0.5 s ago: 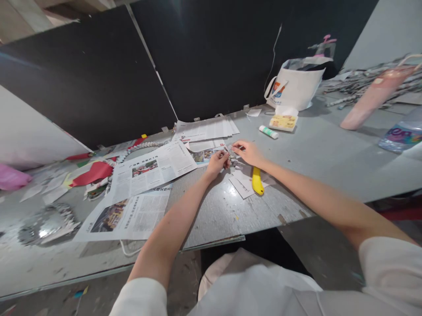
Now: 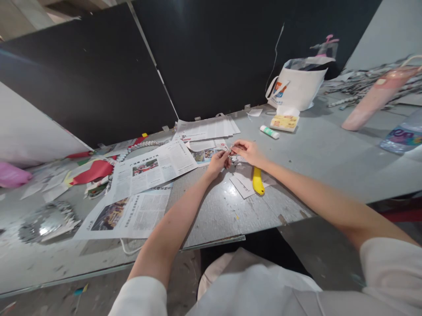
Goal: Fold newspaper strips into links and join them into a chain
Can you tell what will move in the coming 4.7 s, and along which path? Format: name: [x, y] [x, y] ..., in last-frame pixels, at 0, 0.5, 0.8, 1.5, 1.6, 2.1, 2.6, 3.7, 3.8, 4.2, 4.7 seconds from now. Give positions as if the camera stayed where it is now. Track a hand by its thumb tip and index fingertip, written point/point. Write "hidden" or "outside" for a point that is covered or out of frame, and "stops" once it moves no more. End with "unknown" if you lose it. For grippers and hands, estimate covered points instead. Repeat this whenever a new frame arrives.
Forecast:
right hand: [230, 148]/[231, 149] [228, 153]/[231, 155] [228, 155]/[233, 158] [227, 153]/[233, 154] [227, 154]/[234, 159] [228, 154]/[236, 161] [227, 154]/[236, 161] [228, 158]/[236, 162] [227, 158]/[236, 163] [229, 149]/[236, 157] [230, 147]/[235, 157]

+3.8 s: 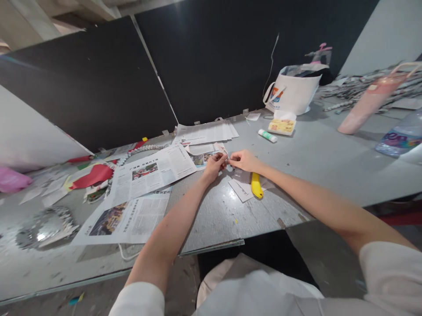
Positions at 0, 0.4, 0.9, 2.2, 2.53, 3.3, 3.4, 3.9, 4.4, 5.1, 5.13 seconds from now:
right hand: [226, 162]/[235, 167] [228, 153]/[235, 161] [229, 151]/[234, 161] [230, 152]/[235, 159] [229, 153]/[235, 158] [230, 154]/[237, 159] [229, 154]/[237, 159] [230, 157]/[233, 163] stops

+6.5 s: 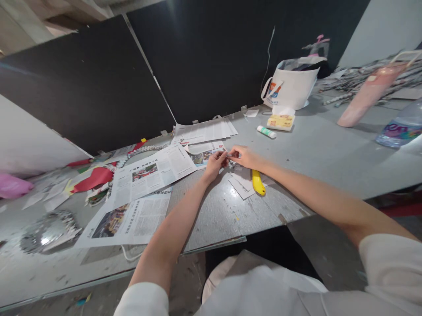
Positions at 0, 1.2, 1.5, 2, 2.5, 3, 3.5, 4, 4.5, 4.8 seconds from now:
right hand: [228, 157]/[231, 158] [228, 157]/[228, 159] [229, 156]/[224, 155] [229, 155]/[221, 152] [229, 156]/[225, 156] [230, 153]/[228, 153] [229, 154]/[228, 155] [230, 154]/[230, 155] [229, 152]/[231, 157] [229, 158]/[234, 162]

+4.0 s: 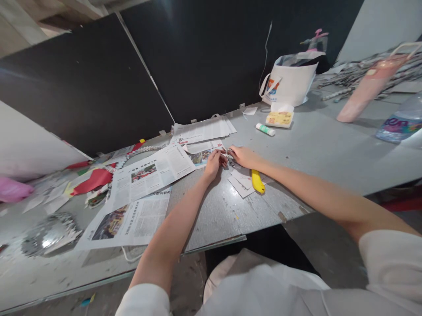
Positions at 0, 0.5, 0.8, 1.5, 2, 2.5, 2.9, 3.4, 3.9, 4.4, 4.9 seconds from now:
short folded newspaper link chain: [228, 158] [228, 159] [227, 159] [228, 158] [231, 162] [233, 161] [232, 158] [219, 154] [226, 161] [224, 160] [224, 157]
left hand: [221, 150]/[225, 154] [222, 150]/[225, 154] [222, 150]/[225, 154] [225, 155]/[225, 153] [232, 169]/[242, 164] [235, 166]/[238, 162] [233, 158]/[235, 157] [214, 145]/[215, 148] [230, 153]/[226, 153] [219, 148]/[224, 151] [230, 156]/[228, 151]
right hand: [229, 152]/[229, 154] [228, 151]/[230, 156] [228, 156]/[233, 161] [231, 151]/[236, 156] [230, 150]/[234, 156] [229, 149]/[224, 147] [231, 146]/[227, 146] [231, 146]/[228, 145] [232, 151]/[227, 154] [225, 152]/[231, 158] [229, 148]/[233, 155]

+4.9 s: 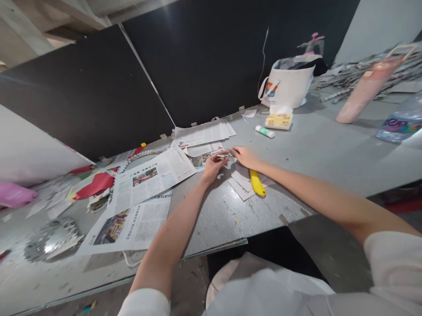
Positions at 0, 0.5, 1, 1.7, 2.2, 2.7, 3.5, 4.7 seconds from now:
left hand: [230, 158]/[229, 153] [223, 152]/[223, 157] [226, 164]/[226, 162] [223, 150]/[221, 156] [228, 155]/[222, 157] [228, 155]/[222, 156] [229, 156]/[225, 158] [222, 152]/[224, 156]
right hand: [229, 150]/[233, 157] [233, 150]/[227, 145] [230, 149]/[228, 149] [227, 151]/[230, 152] [226, 152]/[233, 157] [228, 149]/[234, 156] [226, 152]/[230, 157] [231, 159]/[224, 161]

